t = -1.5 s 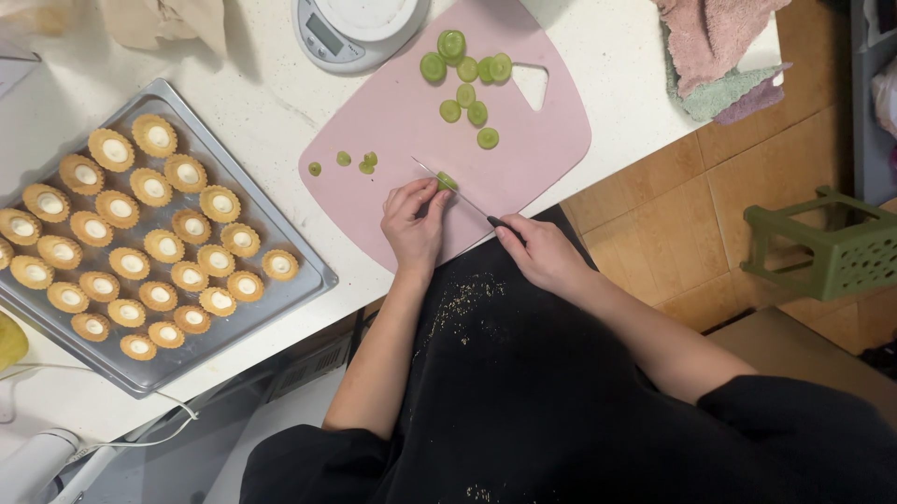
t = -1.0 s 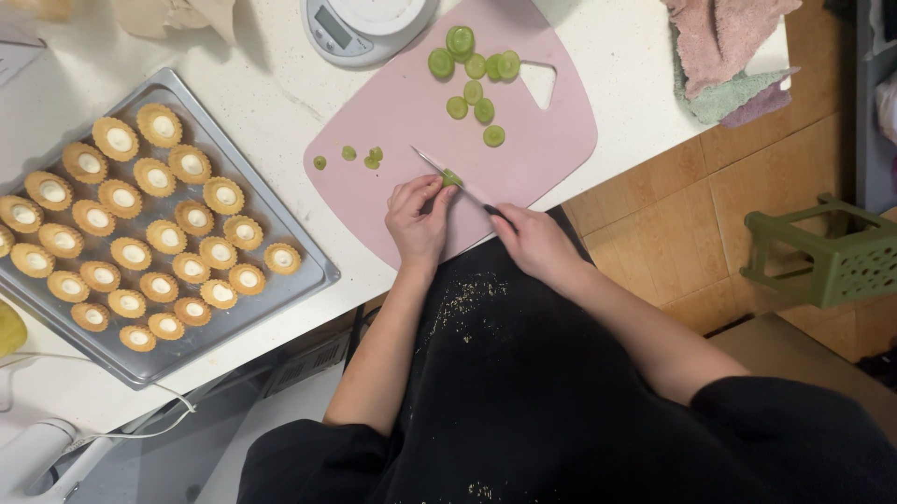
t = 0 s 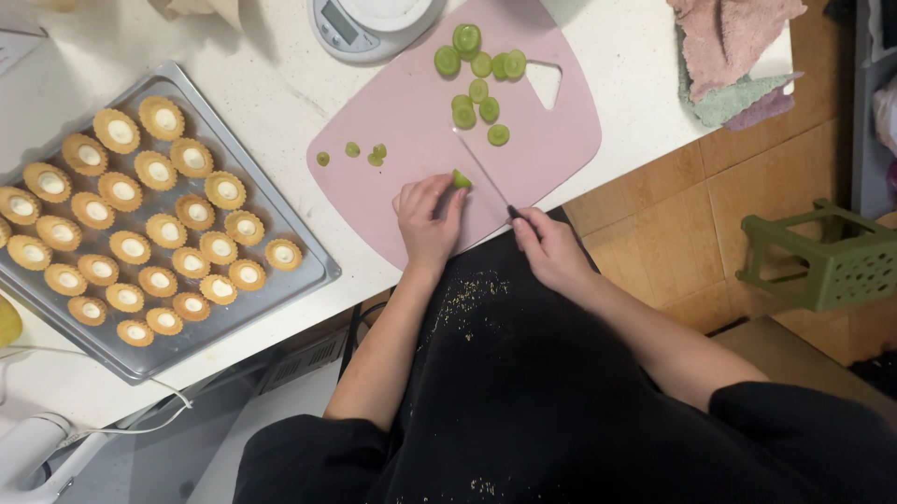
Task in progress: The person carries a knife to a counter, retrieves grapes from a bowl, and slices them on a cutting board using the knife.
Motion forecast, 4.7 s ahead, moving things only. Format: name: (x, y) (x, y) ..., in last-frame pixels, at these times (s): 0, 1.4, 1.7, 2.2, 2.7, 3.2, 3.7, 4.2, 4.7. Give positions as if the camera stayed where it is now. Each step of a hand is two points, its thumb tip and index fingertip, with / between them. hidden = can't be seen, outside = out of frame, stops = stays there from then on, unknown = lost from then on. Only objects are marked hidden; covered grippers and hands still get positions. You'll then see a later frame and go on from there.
black-handled knife: (491, 181) (473, 197) (472, 195) (478, 200) (486, 203) (520, 205) (522, 200) (477, 195) (491, 189)
green grape slice: hidden hidden hidden hidden hidden (481, 175) (483, 154) stops
left hand: (464, 192)/(452, 181) (462, 194)/(451, 189) (463, 194)/(453, 190) (463, 194)/(453, 188) (462, 192)/(452, 187) (463, 196)/(457, 179) (472, 187)/(470, 160) (456, 193)/(451, 190) (452, 193)/(436, 178)
right hand: (517, 222)/(511, 222) (500, 229)/(501, 224) (500, 227)/(501, 223) (502, 230)/(503, 226) (511, 232)/(510, 226) (549, 239)/(553, 226) (552, 230)/(556, 218) (504, 226)/(502, 230) (516, 221)/(510, 225)

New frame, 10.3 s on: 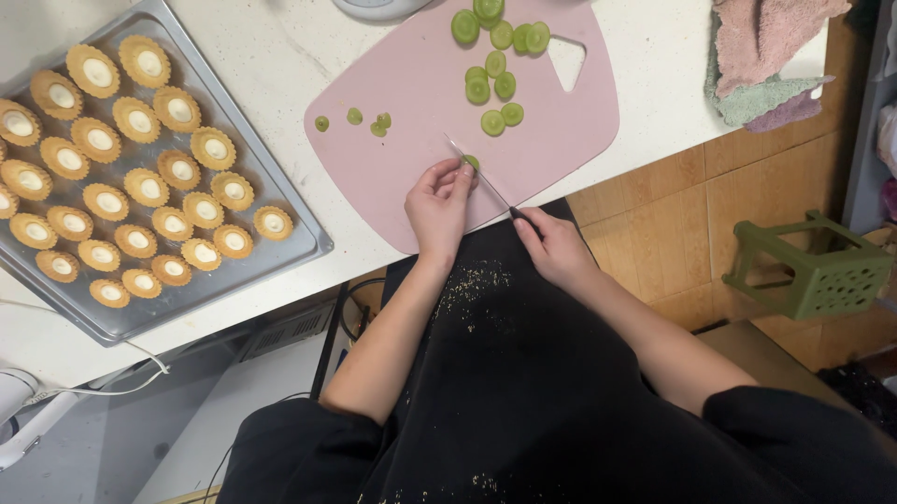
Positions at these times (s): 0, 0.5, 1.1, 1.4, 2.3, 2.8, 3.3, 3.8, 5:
black-handled knife: (495, 192) (518, 208) (539, 198) (524, 192) (496, 191) (493, 190) (488, 183) (511, 203) (608, 179)
left hand: (468, 170)/(461, 160) (457, 165)/(458, 159) (479, 147)/(462, 126) (470, 160)/(463, 150) (468, 167)/(468, 170) (465, 167)/(462, 167) (463, 163)/(466, 168) (449, 164)/(456, 168) (512, 123)/(506, 118)
right hand: (516, 222)/(514, 212) (545, 240)/(543, 231) (563, 235)/(556, 232) (549, 230)/(542, 230) (521, 222)/(517, 213) (518, 222)/(517, 208) (512, 218)/(511, 206) (531, 230)/(531, 220) (624, 228)/(611, 221)

